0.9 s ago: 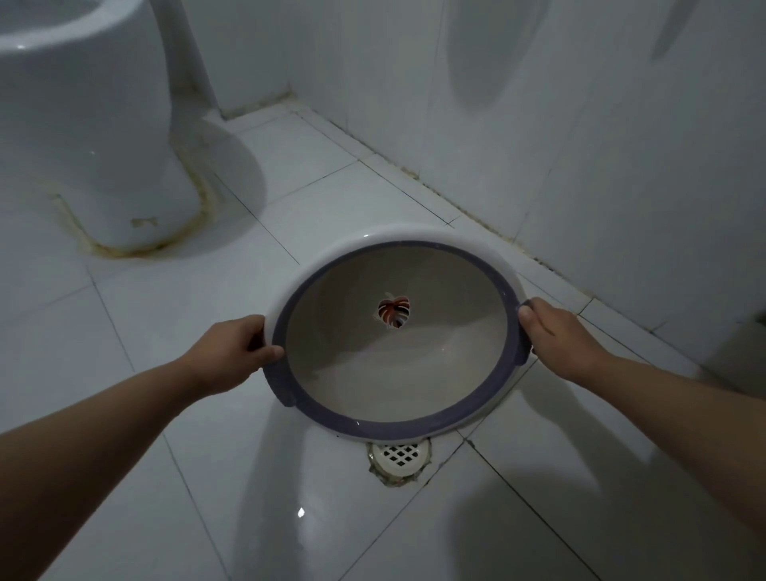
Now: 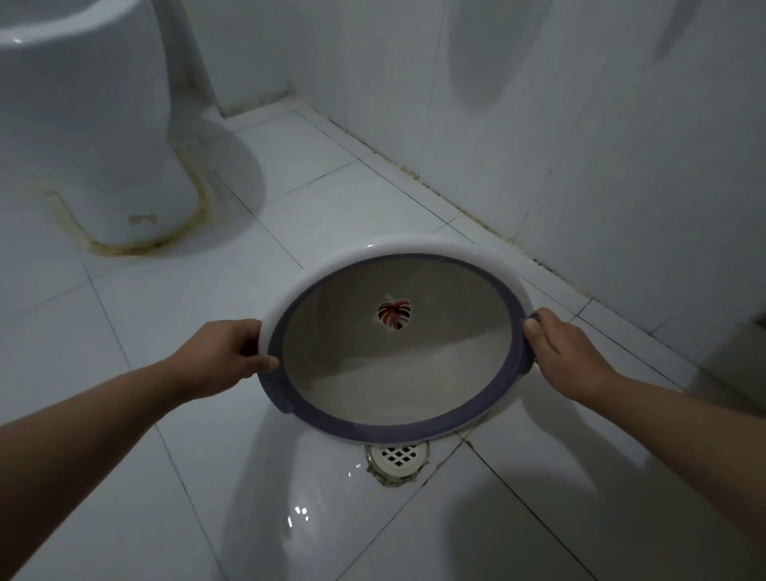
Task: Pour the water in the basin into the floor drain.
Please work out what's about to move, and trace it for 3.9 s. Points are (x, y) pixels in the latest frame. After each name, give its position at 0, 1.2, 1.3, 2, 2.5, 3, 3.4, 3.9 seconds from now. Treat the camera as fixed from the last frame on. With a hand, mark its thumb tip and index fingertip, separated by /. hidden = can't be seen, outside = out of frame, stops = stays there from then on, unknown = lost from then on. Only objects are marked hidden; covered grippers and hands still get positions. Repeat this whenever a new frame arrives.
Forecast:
left hand: (276, 360)/(277, 351) (273, 371)/(273, 360) (272, 372)/(273, 362) (271, 376)/(269, 365) (269, 391)/(273, 381) (265, 404)/(266, 393) (265, 400)/(266, 389) (265, 388)/(266, 377)
right hand: (525, 318)/(525, 336) (529, 317)/(530, 333) (530, 319)/(530, 333) (535, 325)/(537, 337) stops

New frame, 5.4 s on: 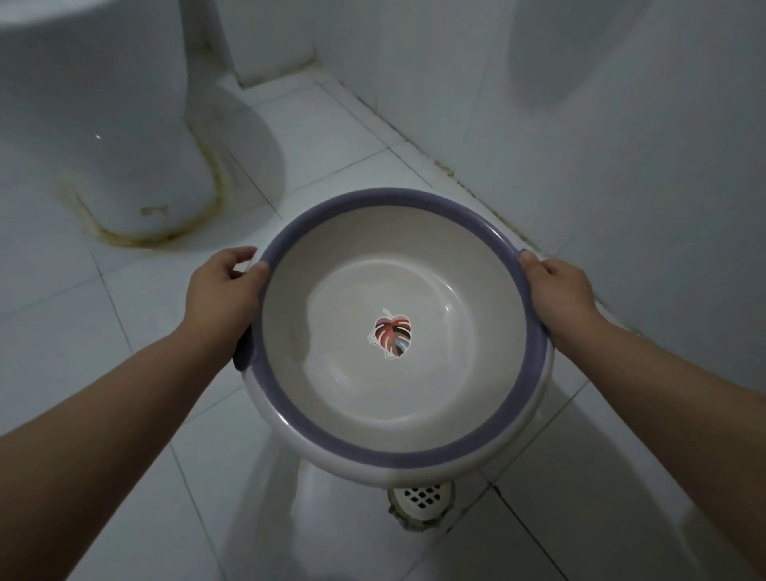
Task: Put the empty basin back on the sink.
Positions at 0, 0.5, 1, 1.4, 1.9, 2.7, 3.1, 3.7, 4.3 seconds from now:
white basin with purple rim: (395, 334) (372, 202) hidden hidden hidden hidden hidden hidden hidden
left hand: (261, 259)/(251, 243) (55, 36)/(78, 52) unknown
right hand: (524, 248)/(520, 284) (611, 56)/(643, 121) unknown

